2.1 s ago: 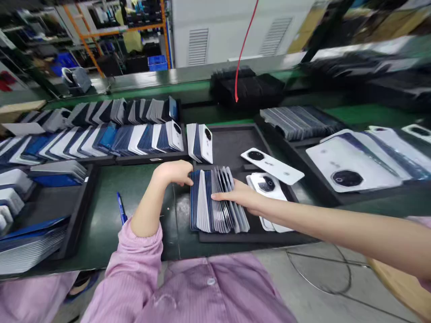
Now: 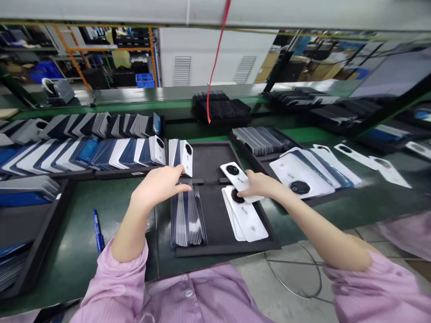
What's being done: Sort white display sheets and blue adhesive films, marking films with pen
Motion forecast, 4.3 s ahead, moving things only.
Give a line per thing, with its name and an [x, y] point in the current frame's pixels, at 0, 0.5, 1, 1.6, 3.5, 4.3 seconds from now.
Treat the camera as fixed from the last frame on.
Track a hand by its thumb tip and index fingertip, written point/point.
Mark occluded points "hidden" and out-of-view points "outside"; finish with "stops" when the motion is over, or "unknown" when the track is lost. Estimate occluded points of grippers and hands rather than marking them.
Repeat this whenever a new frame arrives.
small bunch of white phone back covers: [241, 180] [214, 169] [237, 187] [241, 177] [248, 179] [249, 184]
clear camera lens protective film: hidden hidden [235, 176] [237, 172] [285, 168] [287, 158]
left hand: [189, 188]/[182, 178] [218, 166]/[217, 156] [242, 185]/[243, 187] [232, 192]/[243, 186] [243, 181]/[258, 174] [241, 183]/[254, 175]
right hand: [240, 195]/[245, 175] [214, 201]/[218, 150] [240, 164]/[238, 167] [244, 170]/[249, 175] [296, 154]/[307, 164] [290, 145]/[302, 145]

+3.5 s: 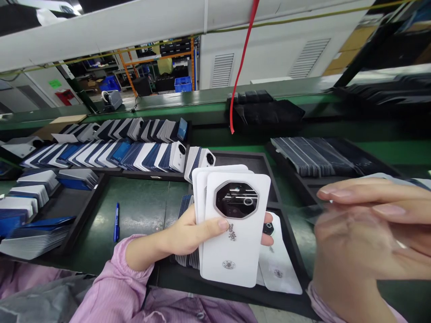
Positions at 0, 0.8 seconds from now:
clear camera lens protective film: [318, 214] [320, 201]
right hand: [337, 200]/[360, 217] [328, 183]/[351, 187]

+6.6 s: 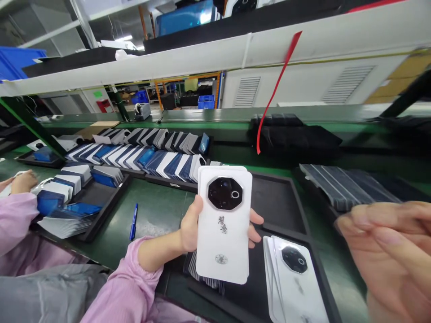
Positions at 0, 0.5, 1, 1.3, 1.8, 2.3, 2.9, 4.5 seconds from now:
small bunch of white phone back covers: [224, 224] [223, 225] [225, 231] [246, 243] [247, 245] [244, 241] [242, 233] [236, 215]
clear camera lens protective film: hidden [326, 224] [321, 227] [296, 218] [263, 216] [260, 212] [273, 212] [276, 203]
left hand: [199, 194]/[256, 220] [199, 199]/[258, 223] [202, 197]/[264, 232] [243, 202]/[281, 248] [241, 203]/[281, 238] [237, 200]/[277, 228] [236, 197]/[270, 225] [243, 205]/[231, 195]

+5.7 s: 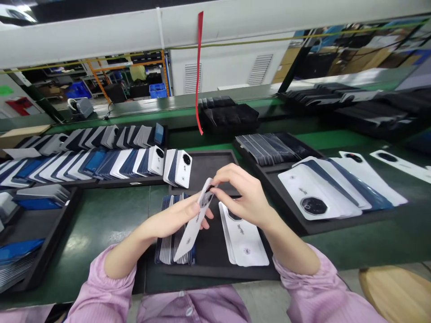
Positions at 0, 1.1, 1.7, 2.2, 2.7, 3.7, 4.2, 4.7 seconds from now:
small bunch of white phone back covers: [194, 220] [183, 212] [185, 216] [188, 216] [201, 225] [241, 234] hidden hidden
pile of white phone covers with blue film backing: [242, 233] [242, 233] [242, 233] [242, 233] [242, 233] [238, 241] [224, 249] [234, 236]
clear camera lens protective film: [207, 195] [240, 160] [236, 159] [236, 168] [214, 196] hidden hidden hidden
left hand: [204, 202]/[215, 218] [163, 191]/[212, 212] [163, 190]/[215, 215] [170, 185]/[217, 214] [196, 190]/[227, 227] [219, 224]/[225, 196] [217, 233]/[225, 200] [204, 235]/[220, 205]
right hand: [213, 187]/[212, 189] [239, 162]/[247, 167] [235, 164]/[244, 173] [236, 167]/[244, 168] [221, 186]/[227, 186] [232, 229]/[255, 205] [202, 232]/[198, 202] [220, 219]/[240, 197]

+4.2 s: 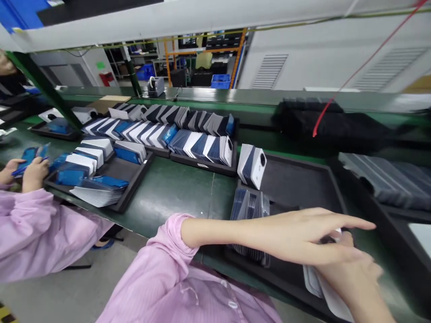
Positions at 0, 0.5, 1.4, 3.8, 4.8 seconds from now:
pile of white phone covers with blue film backing: [327, 276] [341, 270] [357, 260] [332, 221] [342, 211]
left hand: [369, 260]/[381, 225] [366, 254]/[395, 229] [350, 230]/[367, 204] [312, 200]/[285, 148] [346, 206]/[322, 198]
right hand: [287, 242]/[289, 209] [295, 238]/[338, 226] [304, 243]/[325, 206] [372, 241]/[281, 236] [332, 206]/[331, 178]

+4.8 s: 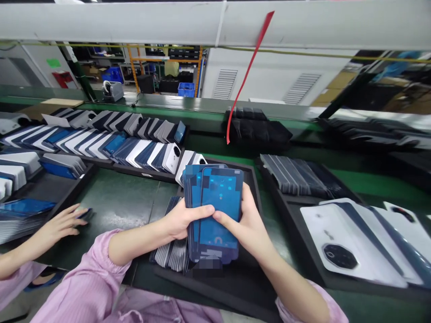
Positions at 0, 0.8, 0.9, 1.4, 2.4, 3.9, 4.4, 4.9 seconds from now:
pile of white phone covers with blue film backing: [213, 214] [206, 196] [205, 196] [202, 195] [192, 192] [187, 197] stops
few phone covers with blue adhesive film: hidden [260, 194] [257, 194] [242, 195] [250, 192] [249, 195] [247, 201] [243, 206]
left hand: [217, 208]/[219, 200] [208, 195]/[205, 184] [208, 194]/[206, 184] [210, 200]/[208, 185] [196, 184]/[208, 180] [172, 168]/[203, 173] [173, 172]/[204, 174] [176, 177]/[203, 176]
right hand: [211, 209]/[223, 182] [256, 187]/[257, 182] [253, 187]/[254, 183] [230, 197]/[234, 190] [249, 189]/[244, 183] [247, 188]/[243, 181] [244, 193]/[240, 185] [236, 208]/[229, 189]

